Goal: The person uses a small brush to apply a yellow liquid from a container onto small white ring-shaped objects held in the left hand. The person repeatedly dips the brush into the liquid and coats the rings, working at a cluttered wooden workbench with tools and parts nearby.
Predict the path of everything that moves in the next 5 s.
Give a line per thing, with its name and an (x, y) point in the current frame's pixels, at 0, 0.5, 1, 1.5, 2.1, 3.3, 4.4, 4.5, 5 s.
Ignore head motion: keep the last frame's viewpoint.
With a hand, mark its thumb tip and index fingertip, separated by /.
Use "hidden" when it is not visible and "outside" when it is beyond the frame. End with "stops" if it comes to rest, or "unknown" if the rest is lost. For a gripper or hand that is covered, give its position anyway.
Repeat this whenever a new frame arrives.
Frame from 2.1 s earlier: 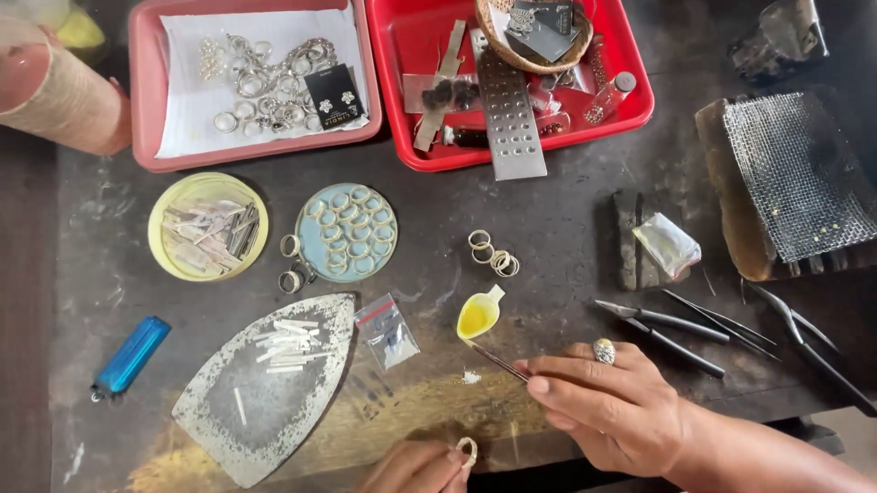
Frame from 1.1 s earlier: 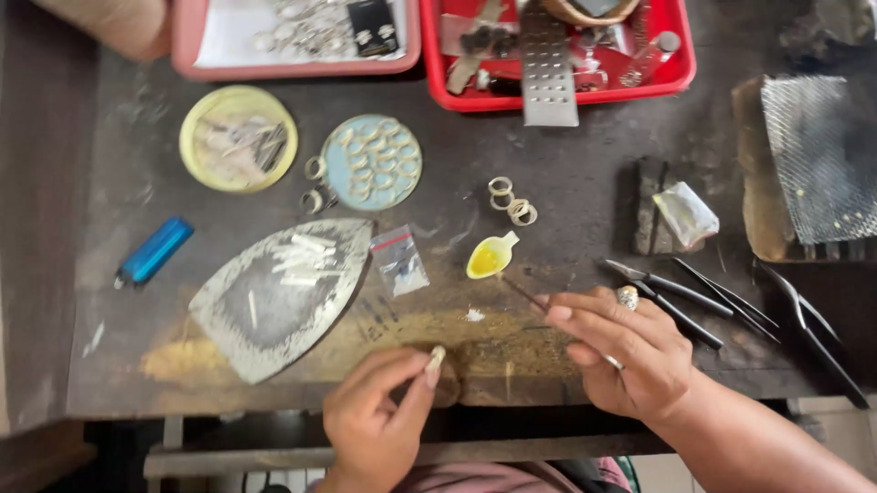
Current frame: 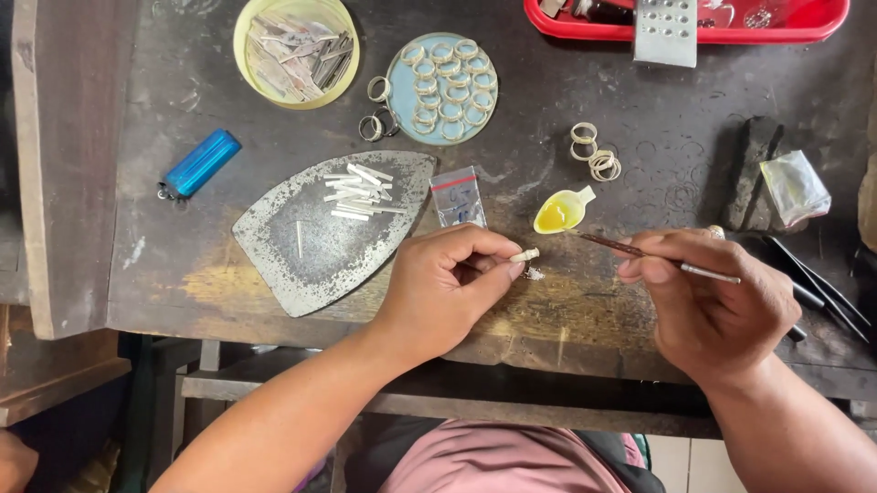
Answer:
small thin paintbrush: (652, 256) (678, 255) (669, 209) (650, 204) (646, 205) (628, 330) (603, 311) (604, 309) (678, 250)
small white-silver ring: (525, 256) (525, 255) (522, 253) (527, 251) (527, 251) (509, 325) (509, 323) (508, 321) (512, 308)
left hand: (519, 264)/(519, 261) (518, 262)/(518, 257) (516, 254)/(517, 250) (519, 253)/(520, 249) (519, 254)/(521, 246) (508, 340)/(504, 328) (509, 335)/(509, 332) (509, 335)/(507, 332) (507, 316)/(510, 306)
right hand: (653, 253)/(650, 245) (682, 260)/(676, 240) (674, 210)/(676, 201) (650, 197)/(651, 201) (643, 198)/(645, 202) (648, 333)/(630, 321) (614, 315)/(601, 302) (615, 315)/(603, 301) (686, 251)/(674, 243)

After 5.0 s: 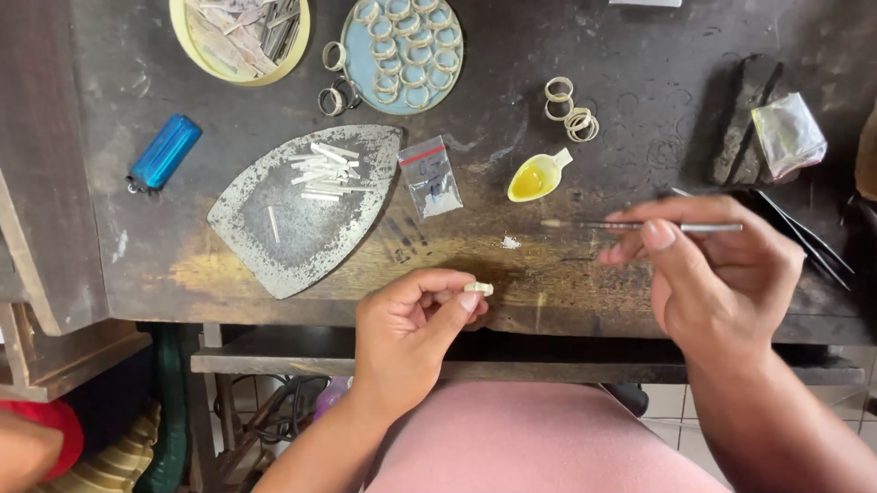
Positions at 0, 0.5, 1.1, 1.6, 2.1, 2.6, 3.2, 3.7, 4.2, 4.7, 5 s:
small thin paintbrush: (641, 226) (615, 172) (639, 201) (587, 272) (586, 273) (579, 273) (617, 265) (588, 238) stops
small white-silver ring: (478, 289) (487, 254) stops
left hand: (473, 297)/(477, 287) (478, 253)/(480, 242) (473, 247)/(477, 248) (476, 252)/(472, 265) (476, 252)/(473, 265) (475, 252)/(472, 266) (478, 250)/(478, 249) (475, 248)/(481, 235) stops
right hand: (648, 228)/(639, 218) (618, 169)/(616, 166) (644, 201)/(640, 193) (595, 279)/(594, 269) (594, 276)/(593, 272) (583, 280)/(581, 269) (626, 266)/(620, 257) (591, 232)/(593, 233) (582, 233)/(585, 232) stops

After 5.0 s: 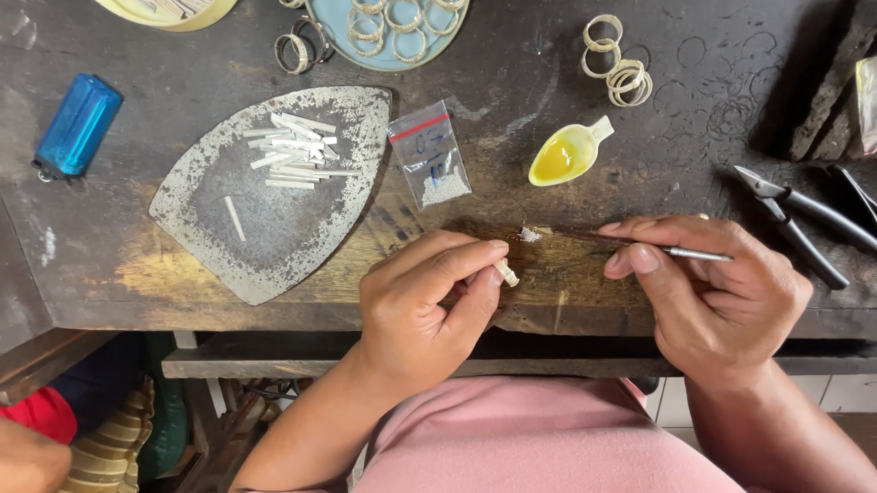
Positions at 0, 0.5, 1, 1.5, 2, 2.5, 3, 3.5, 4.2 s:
small thin paintbrush: (632, 244) (646, 252) (633, 292) (624, 287) (626, 288) (630, 287) (628, 293) stops
small white-silver ring: (506, 273) (509, 283) (511, 300) stops
left hand: (492, 260)/(504, 247) (498, 270)/(510, 264) (503, 287)/(515, 280) stops
right hand: (636, 234)/(635, 235) (655, 252)/(650, 243) (651, 299)/(641, 278) (632, 297)/(630, 269) (636, 295)/(635, 273) (640, 292)/(638, 275) (643, 302)/(636, 282) stops

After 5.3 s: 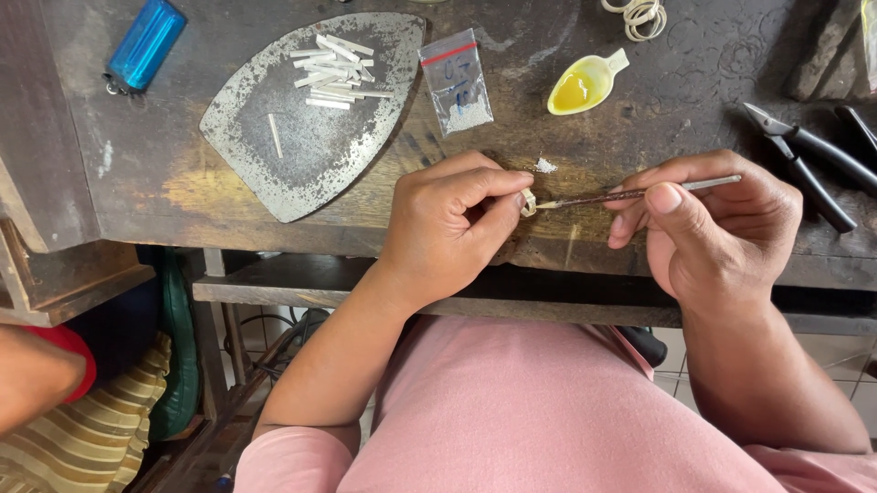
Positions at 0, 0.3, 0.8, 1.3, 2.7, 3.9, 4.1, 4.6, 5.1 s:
small thin paintbrush: (637, 193) (636, 192) (637, 194) (636, 195) (634, 196) (746, 97) (699, 72) (686, 63) (644, 152)
small white-silver ring: (526, 203) (527, 202) (526, 203) (526, 202) (527, 203) (527, 204) (524, 203) (524, 189) (518, 177)
left hand: (520, 190)/(532, 182) (519, 190)/(532, 182) (519, 189)/(531, 182) (520, 189)/(531, 182) (521, 189)/(531, 183) (521, 194)/(533, 186) (518, 190)/(531, 187) (516, 178)/(529, 169) (509, 168)/(517, 156)
right hand: (651, 194)/(645, 185) (650, 195)/(642, 185) (654, 194)/(643, 187) (652, 195)/(643, 188) (649, 196)/(641, 188) (759, 91)/(750, 87) (708, 62)/(704, 63) (695, 57)/(692, 57) (658, 151)/(654, 145)

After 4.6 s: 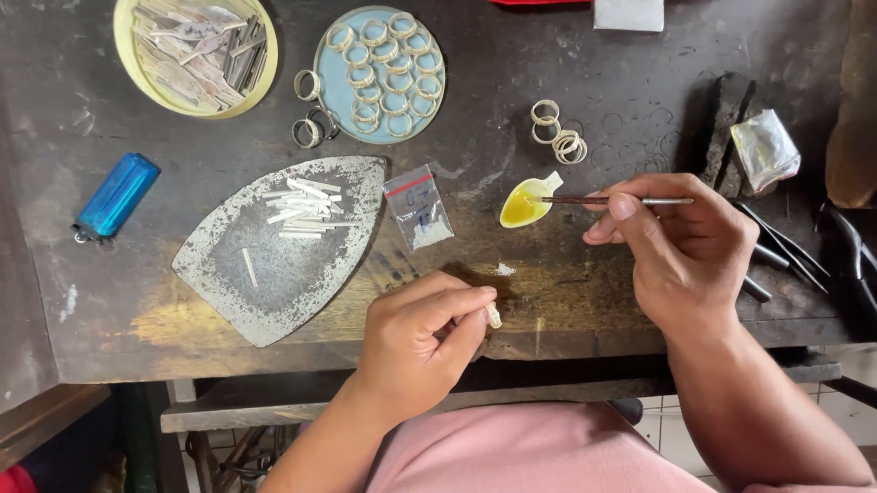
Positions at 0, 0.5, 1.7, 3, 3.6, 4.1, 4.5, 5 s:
small thin paintbrush: (611, 200) (590, 274) (581, 274) (586, 305) stops
left hand: (483, 304)/(494, 298) (476, 294)/(482, 285) (478, 297)/(486, 291) (489, 314)/(497, 310) stops
right hand: (617, 197)/(615, 194) (602, 275)/(597, 266) (585, 272)/(585, 268) (597, 307)/(588, 293) (599, 305)/(592, 296) (599, 312)/(593, 297) stops

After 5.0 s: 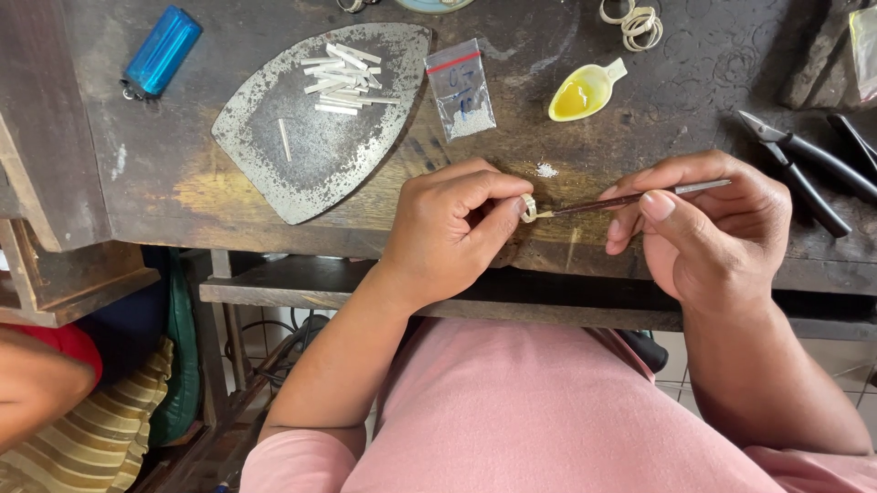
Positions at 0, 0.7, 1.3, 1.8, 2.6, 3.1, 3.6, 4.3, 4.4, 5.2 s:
small thin paintbrush: (633, 199) (637, 199) (634, 195) (636, 192) (650, 185) (660, 174) (683, 179) (659, 198) (668, 192) (644, 206)
small white-silver ring: (526, 208) (528, 207) (530, 205) (533, 204) (528, 206) (525, 239) (515, 211) (527, 212) (530, 204) (533, 220)
left hand: (520, 195)/(529, 191) (522, 196)/(530, 192) (525, 194)/(532, 189) (526, 195)/(537, 186) (520, 194)/(530, 189) (516, 241)/(518, 234) (517, 230)/(508, 224) (530, 229)/(517, 220) (528, 228)/(516, 219) (531, 231)/(523, 223)
right hand: (644, 201)/(638, 184) (649, 203)/(643, 187) (645, 197)/(640, 184) (647, 194)/(639, 183) (677, 183)/(656, 179) (684, 171)/(663, 169) (717, 176)/(690, 177) (698, 191)/(674, 189) (699, 191)/(677, 189) (676, 199)/(646, 197)

